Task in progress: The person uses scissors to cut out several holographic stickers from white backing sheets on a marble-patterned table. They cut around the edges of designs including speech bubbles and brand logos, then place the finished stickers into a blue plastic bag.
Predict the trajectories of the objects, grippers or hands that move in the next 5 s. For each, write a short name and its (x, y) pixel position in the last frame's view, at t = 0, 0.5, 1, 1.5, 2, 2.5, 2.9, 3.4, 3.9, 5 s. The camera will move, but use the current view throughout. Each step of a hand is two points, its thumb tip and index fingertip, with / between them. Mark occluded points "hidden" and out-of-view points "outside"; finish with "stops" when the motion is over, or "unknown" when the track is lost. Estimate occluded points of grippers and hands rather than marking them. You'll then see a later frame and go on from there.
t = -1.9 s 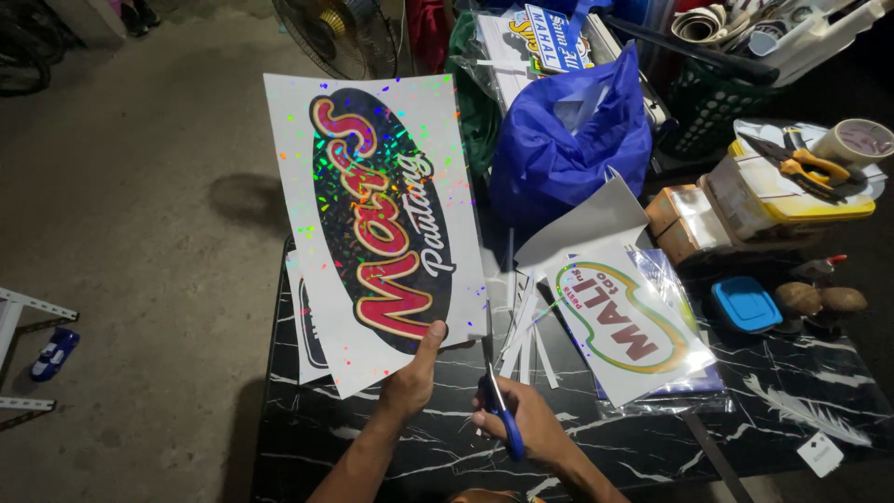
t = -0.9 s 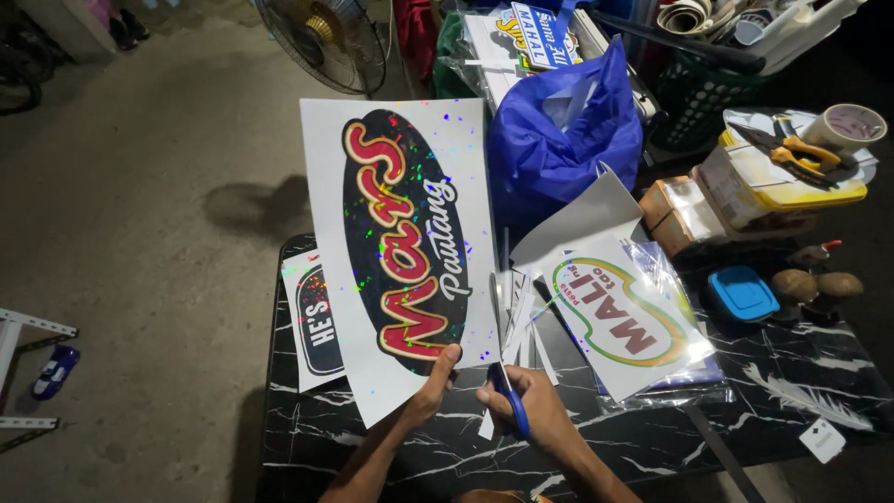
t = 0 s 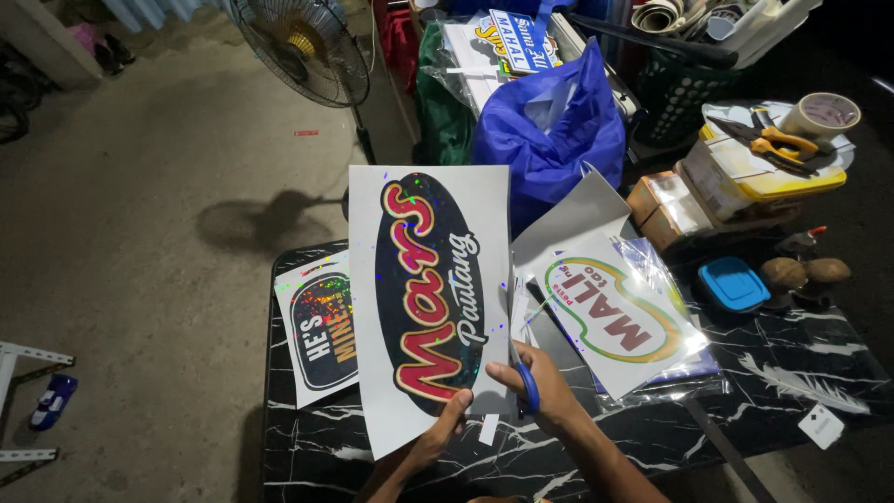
Mars Pautang sticker sheet: (432, 296) (451, 320) (468, 332) (477, 344) (391, 340) (306, 332) (318, 292) stops
MALIng tao sticker sheet: (610, 310) (610, 310) (610, 310) (610, 310) (610, 310) (610, 310) (610, 310) (610, 310) (622, 301) (416, 305)
blue-handled scissors: (518, 356) (525, 349) (538, 335) (538, 321) (529, 344) (539, 384) (550, 368) (553, 303) (574, 288) (546, 340)
left hand: (469, 391)/(468, 418) (471, 415)/(471, 431) (478, 431)/(477, 441) (475, 442)/(473, 444) (414, 412)/(411, 403) (349, 382)/(339, 369) (361, 374)/(367, 370) (395, 404)/(400, 395) (429, 383)/(433, 373) (401, 353)/(410, 330)
right hand: (490, 366)/(478, 355) (495, 353)/(483, 342) (510, 336)/(497, 331) (516, 326)/(506, 331) (518, 350)/(517, 368) (524, 391)/(528, 409) (536, 385)/(558, 379) (564, 323)/(572, 314) (588, 319)/(592, 305) (516, 345)/(536, 319)

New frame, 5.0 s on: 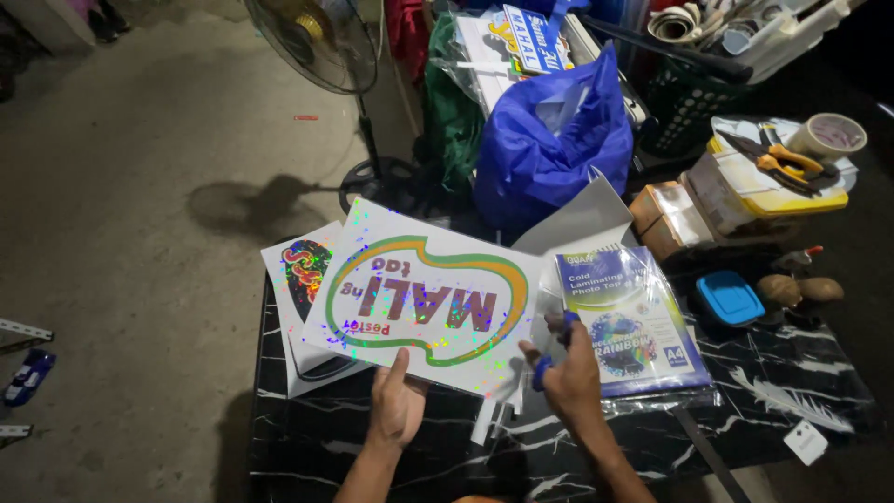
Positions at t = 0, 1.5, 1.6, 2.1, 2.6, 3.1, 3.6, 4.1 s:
MALIng tao sticker sheet: (423, 300) (320, 302) (320, 303) (318, 305) (312, 313) (336, 324) (362, 336) (386, 345)
blue-handled scissors: (553, 342) (490, 394) (489, 395) (488, 394) (488, 388) (498, 371) (516, 362) (533, 359)
left hand: (405, 348)/(415, 325) (412, 355)/(423, 327) (413, 343)/(437, 337) (416, 356)/(425, 331) (417, 340)/(426, 356) (433, 353)/(444, 371) (449, 370)/(455, 389) (462, 393)/(466, 410)
right hand: (522, 346)/(544, 320) (469, 427)/(476, 418) (468, 428)/(474, 419) (466, 426)/(472, 420) (466, 419)/(479, 426) (476, 398)/(484, 403) (487, 378)/(483, 372) (503, 362)/(493, 348)

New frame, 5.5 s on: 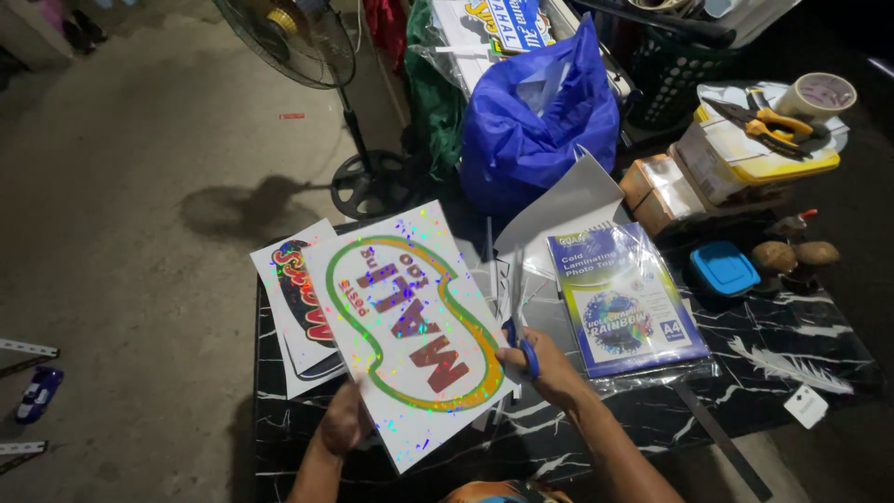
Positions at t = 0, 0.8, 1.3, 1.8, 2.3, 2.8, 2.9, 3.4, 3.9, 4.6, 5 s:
MALIng tao sticker sheet: (412, 326) (331, 250) (329, 241) (334, 238) (361, 257) (386, 275) (386, 275) (405, 294) (419, 312) (439, 332) (450, 340)
blue-handled scissors: (515, 328) (478, 386) (476, 379) (478, 378) (485, 367) (500, 363) (499, 360) (507, 347) (517, 340) (528, 329) (536, 319)
left hand: (363, 385)/(392, 365) (409, 338)/(427, 327) (403, 350)/(413, 328) (413, 338)/(428, 347) (430, 355)/(440, 365) (442, 373)/(452, 378) (442, 373)/(451, 382) (451, 389)/(460, 397) (456, 406)/(464, 415) (465, 423)/(467, 427) (463, 431)/(465, 438)
right hand: (496, 353)/(493, 346) (463, 426)/(470, 411) (459, 415)/(465, 410) (461, 411)/(473, 415) (464, 394)/(473, 400) (470, 377)/(465, 368) (470, 375)/(468, 373) (479, 356)/(468, 343) (488, 341)/(476, 327) (502, 328)/(491, 324) (512, 316)/(505, 324)

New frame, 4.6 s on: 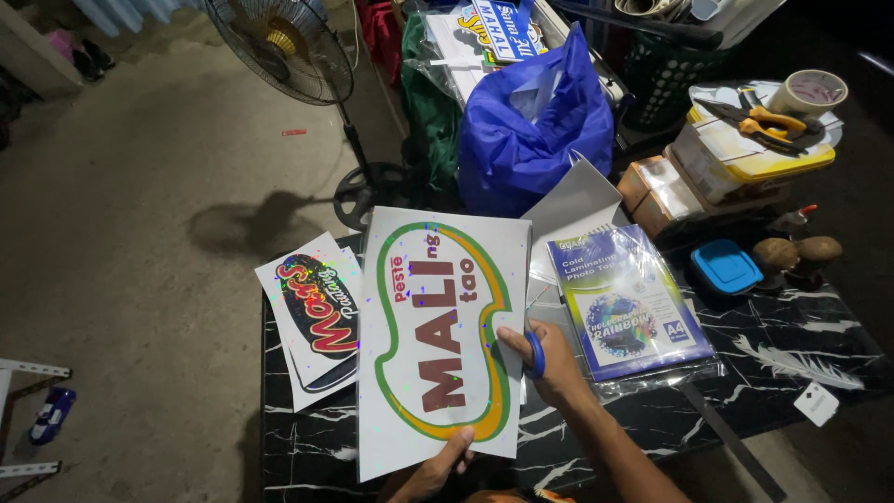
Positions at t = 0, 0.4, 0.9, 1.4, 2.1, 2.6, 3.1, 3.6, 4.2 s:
MALIng tao sticker sheet: (441, 338) (452, 346) (423, 363) (369, 338) (303, 330) (308, 329) (309, 327) (339, 341) (358, 351)
blue-handled scissors: (529, 333) (538, 322) (545, 314) (504, 343) (485, 396) (483, 393) (483, 390) (490, 374) (504, 370)
left hand: (469, 429)/(472, 433) (467, 437)/(470, 443) (390, 441)/(402, 417) (446, 400)/(441, 373) (412, 342)/(415, 326) (423, 344)/(426, 330) (425, 343)/(434, 345) (444, 362)/(453, 374) (458, 375)/(464, 383)
right hand: (503, 332)/(492, 329) (514, 321)/(507, 329) (525, 330)/(526, 337) (478, 367)/(478, 361) (470, 431)/(481, 420) (466, 427)/(472, 423) (466, 420)/(479, 428) (470, 404)/(478, 406) (478, 380)/(472, 377)

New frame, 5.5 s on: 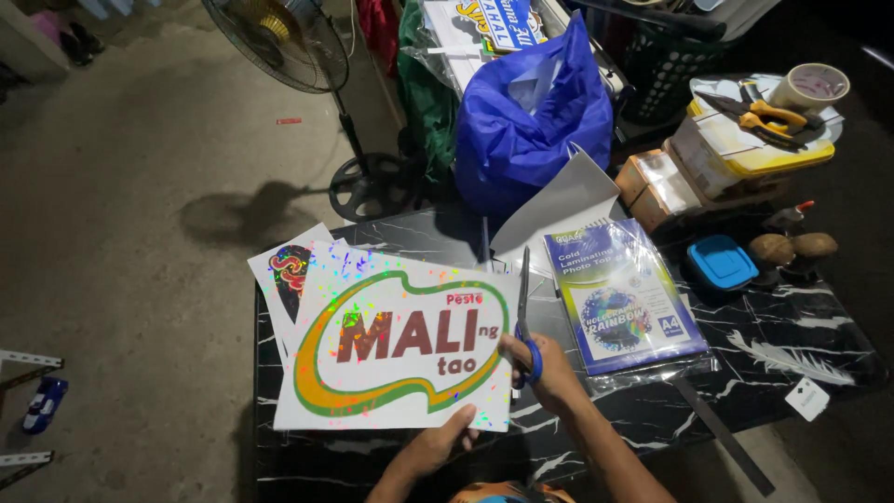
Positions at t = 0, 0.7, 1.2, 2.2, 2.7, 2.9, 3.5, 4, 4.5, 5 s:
MALIng tao sticker sheet: (398, 342) (413, 311) (346, 269) (324, 261) (327, 256) (324, 258) (364, 264) (358, 276) (381, 294) (399, 310)
blue-handled scissors: (522, 327) (517, 334) (487, 386) (474, 393) (475, 389) (476, 388) (483, 375) (484, 373) (494, 370) (500, 360)
left hand: (471, 409)/(478, 417) (388, 394)/(396, 368) (419, 351)/(421, 338) (410, 345)/(418, 333) (419, 352)/(422, 342) (417, 347)/(424, 338) (429, 355)/(441, 378) (433, 359)/(445, 383) (448, 378)/(454, 397) (452, 394)/(460, 395)
right hand: (506, 341)/(505, 354) (491, 363)/(492, 356) (468, 423)/(472, 409) (459, 434)/(465, 423) (455, 428)/(463, 420) (457, 426)/(466, 425) (460, 410)/(469, 411) (461, 401)/(473, 408) (464, 385)/(461, 378) (471, 370)/(463, 359)

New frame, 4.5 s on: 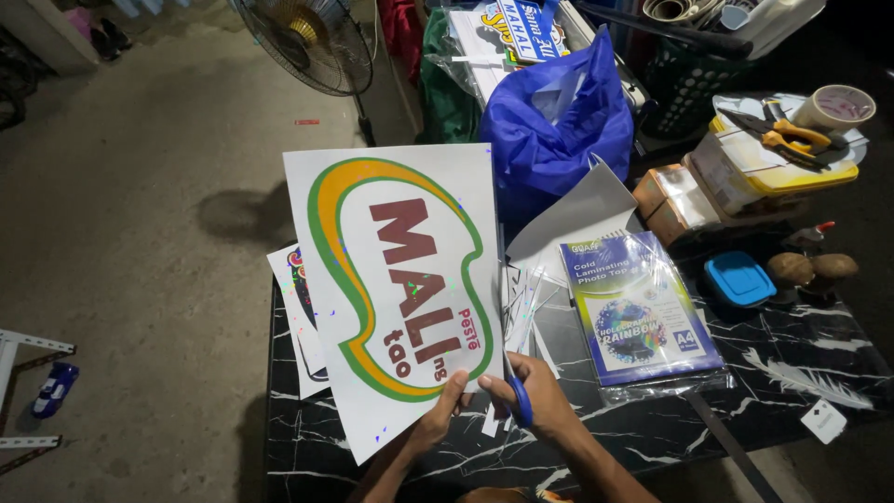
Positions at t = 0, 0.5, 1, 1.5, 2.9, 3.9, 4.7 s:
MALIng tao sticker sheet: (402, 286) (419, 303) (435, 323) (449, 337) (328, 304) (332, 314) (332, 314)
blue-handled scissors: (510, 366) (517, 356) (528, 348) (536, 338) (580, 363) (576, 369) (576, 369)
bunch of white paper strips: (521, 319) (521, 319) (521, 319) (521, 319) (521, 319) (514, 331) (478, 265)
left hand: (465, 372)/(469, 392) (468, 388)/(475, 390) (475, 409)/(479, 418) (480, 423)/(481, 436) (362, 345)/(360, 344) (428, 431)/(438, 434) (439, 353)/(486, 360)
right hand: (481, 380)/(477, 373) (489, 365)/(480, 354) (499, 353)/(488, 345) (504, 342)/(495, 337) (577, 386)/(597, 376) (498, 313)/(498, 308) (489, 319)/(504, 288)

